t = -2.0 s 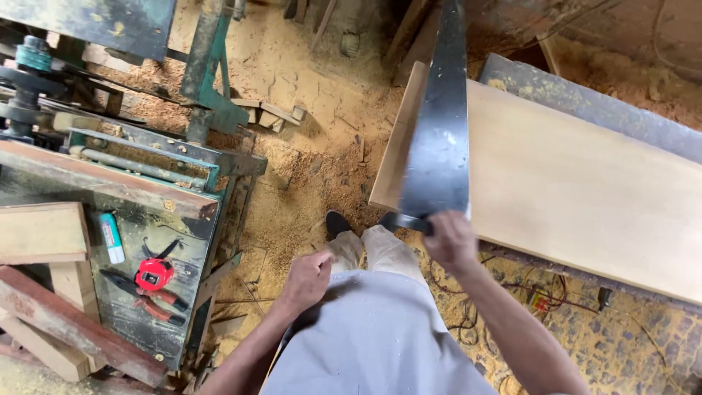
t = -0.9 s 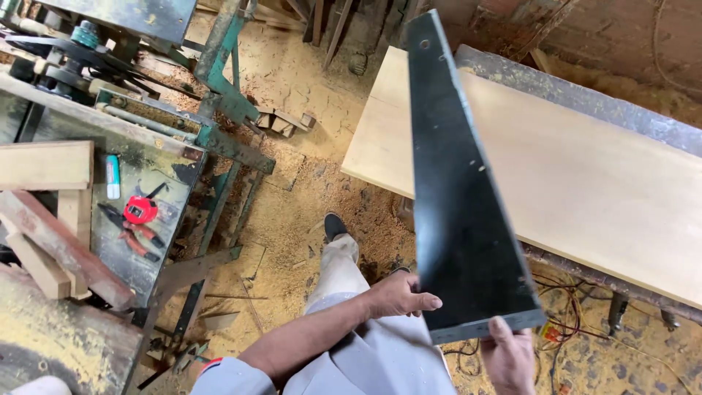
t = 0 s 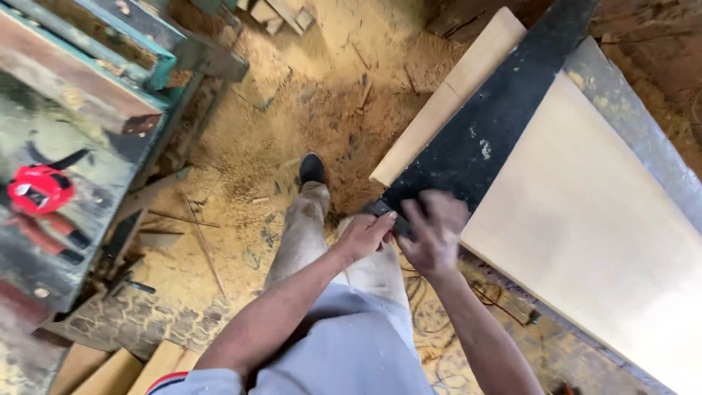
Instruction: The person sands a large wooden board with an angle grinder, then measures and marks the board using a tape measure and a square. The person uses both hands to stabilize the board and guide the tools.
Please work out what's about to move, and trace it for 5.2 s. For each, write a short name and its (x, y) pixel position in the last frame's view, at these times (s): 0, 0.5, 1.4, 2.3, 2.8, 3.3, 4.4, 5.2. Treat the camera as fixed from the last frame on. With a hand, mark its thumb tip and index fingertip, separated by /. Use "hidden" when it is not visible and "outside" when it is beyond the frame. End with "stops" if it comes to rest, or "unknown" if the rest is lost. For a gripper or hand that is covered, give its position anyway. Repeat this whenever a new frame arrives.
large black try square: (483, 126) (473, 115) (474, 112) (474, 113) (474, 114) (478, 105) stops
blue and silver pen: hidden hidden hidden hidden (354, 226) (386, 128) hidden (381, 179)
left hand: (393, 214)/(389, 239) (398, 199)/(396, 220) (399, 197)/(402, 215) (400, 197)/(401, 214) (360, 228)/(361, 227) (392, 128)/(396, 109) (480, 60)/(485, 47) (378, 204)/(379, 198)
right hand: (394, 235)/(407, 202) (411, 228)/(441, 182) (424, 231)/(439, 195) (421, 231)/(437, 197) (421, 233)/(433, 196) (414, 231)/(431, 184) stops

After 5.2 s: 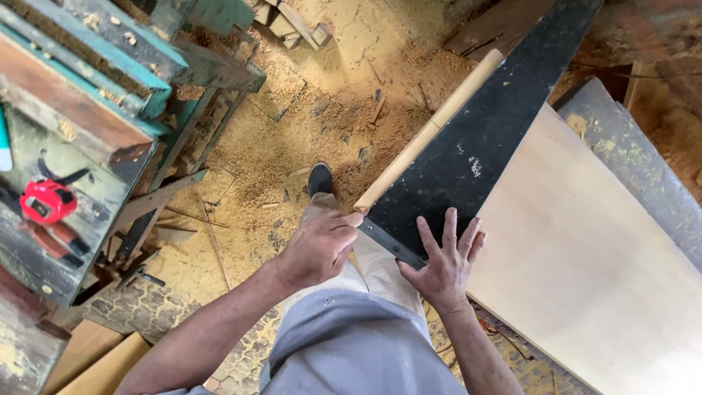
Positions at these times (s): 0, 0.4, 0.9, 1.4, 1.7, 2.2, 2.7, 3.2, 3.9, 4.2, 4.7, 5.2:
large black try square: (474, 145) (472, 146) (474, 148) (466, 150) (461, 149) (462, 152) (460, 153) (461, 157) (507, 255) (349, 260) (358, 245) (378, 206)
blue and silver pen: (358, 217) (337, 234) (314, 253) (293, 270) (337, 233) (344, 228) (337, 230) (307, 254) (294, 314) hidden hidden hidden
large pale wooden board: (587, 274) (587, 274) (587, 274) (587, 274) (587, 274) (587, 274) (587, 274) (587, 274) (587, 274) (587, 274) (558, 213) (548, 206)
left hand: (353, 242)/(354, 236) (328, 263)/(330, 258) (319, 313)/(322, 307) (290, 294)/(290, 291) (330, 259)/(320, 265) (333, 252)/(325, 256) (328, 257)/(319, 259) (300, 274)/(298, 275) (290, 317)/(293, 306) (296, 290)/(301, 284) (393, 197)/(375, 207) (380, 154)/(361, 171)
right hand: (403, 264)/(419, 220) (401, 265)/(420, 220) (399, 258)/(425, 210) (396, 248)/(426, 207) (397, 245)/(424, 205) (396, 245)/(423, 207) (401, 244)/(425, 206) (409, 244)/(426, 209) (562, 393)/outside (387, 301)/(393, 306) (384, 276)/(385, 276) (413, 238)/(419, 248)

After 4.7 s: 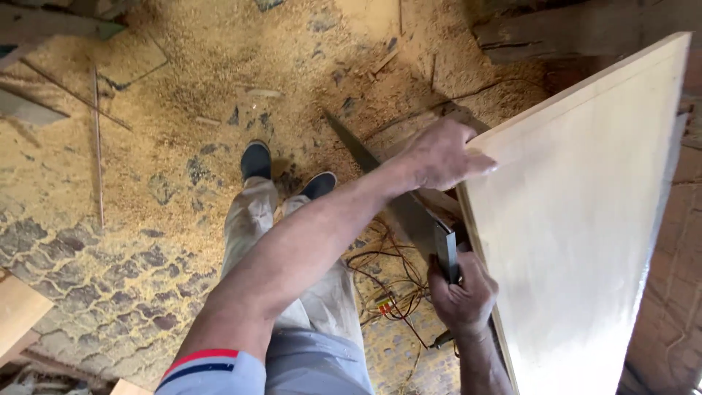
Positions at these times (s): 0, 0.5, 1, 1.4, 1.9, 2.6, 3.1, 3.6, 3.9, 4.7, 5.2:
large black try square: (411, 214) (447, 173) (389, 276) (344, 333) (407, 258) (379, 236) (375, 232) (370, 223) (371, 216) (375, 220) (378, 223)
blue and silver pen: hidden hidden hidden hidden (282, 210) (299, 298) (306, 279) (326, 265) (338, 237) (347, 224) (344, 225)
large pale wooden board: (576, 236) (597, 229) (598, 251) (558, 282) (521, 262) stops
left hand: (497, 167)/(460, 172) (517, 105)/(472, 118) (537, 142)/(492, 148) (439, 215)/(416, 212) (307, 215)/(298, 215) (303, 302)/(309, 294) (308, 286)/(316, 276) (311, 268)/(322, 264) (322, 238)/(323, 237) (330, 222)/(332, 221) (327, 222)/(326, 222)
right hand: (440, 262)/(446, 262) (487, 224)/(493, 238) (410, 321)/(421, 328) (370, 378)/(378, 370) (426, 299)/(428, 306) (416, 272)/(424, 259) (413, 265)/(421, 249) stops

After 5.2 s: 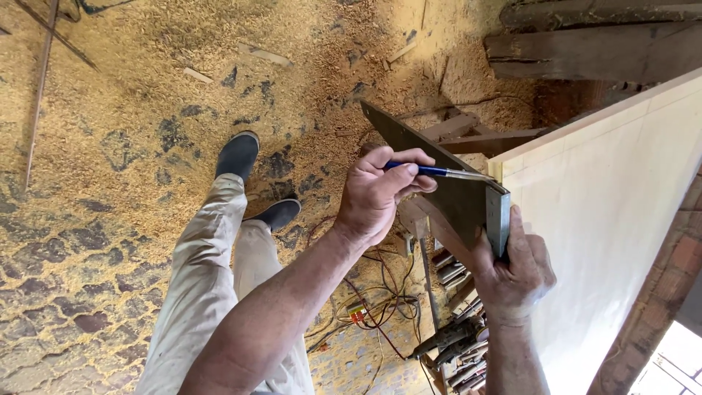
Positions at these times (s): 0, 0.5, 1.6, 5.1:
large black try square: (448, 184) (435, 204) outside outside
blue and silver pen: (437, 171) (293, 203) hidden hidden
left hand: (411, 166)/(412, 165) (296, 202)/(292, 190) outside outside
right hand: (487, 232)/(515, 208) (472, 265)/(474, 256) outside unknown

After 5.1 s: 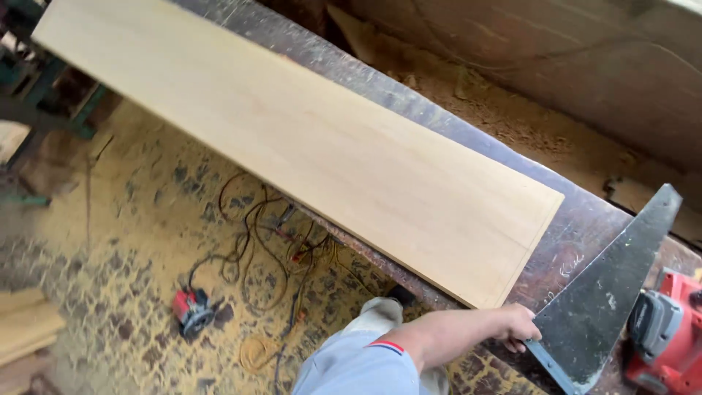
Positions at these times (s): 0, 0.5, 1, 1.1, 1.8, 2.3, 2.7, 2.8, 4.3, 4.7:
large black try square: (605, 302) (601, 286) (601, 286) (601, 286) (601, 286) (601, 286) (601, 286) (601, 286) hidden hidden
blue and silver pen: hidden hidden hidden hidden (513, 285) (499, 285) (489, 285) (489, 285) hidden hidden
angle grinder with sanding disc: (302, 186) (302, 186) (302, 186) (302, 186) (302, 186) (302, 186) (302, 186) (302, 186) (117, 239) (47, 162)
left hand: (541, 340)/(539, 332) (444, 356)/(437, 351) (314, 380)/(310, 378) (327, 388)/(325, 387) (292, 387)/(289, 386) outside (169, 347)/(165, 348) (175, 321)/(169, 320) (22, 214)/(78, 218) outside

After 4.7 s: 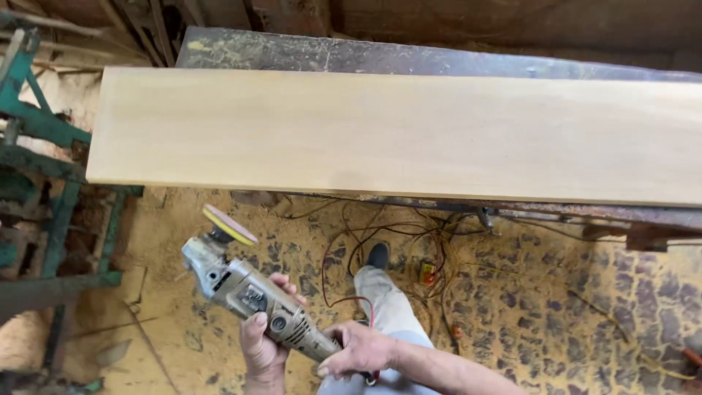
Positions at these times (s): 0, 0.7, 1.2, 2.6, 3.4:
angle grinder with sanding disc: (258, 298) (319, 101) (375, 87) (376, 121) (368, 91)
left hand: (263, 313)/(275, 274) (322, 109)/(310, 83) (374, 79)/(373, 60) (366, 113)/(377, 90) (365, 86)/(371, 67)
right hand: (321, 372)/(319, 359) (462, 150)/(491, 141) (472, 140)/(502, 137) stops

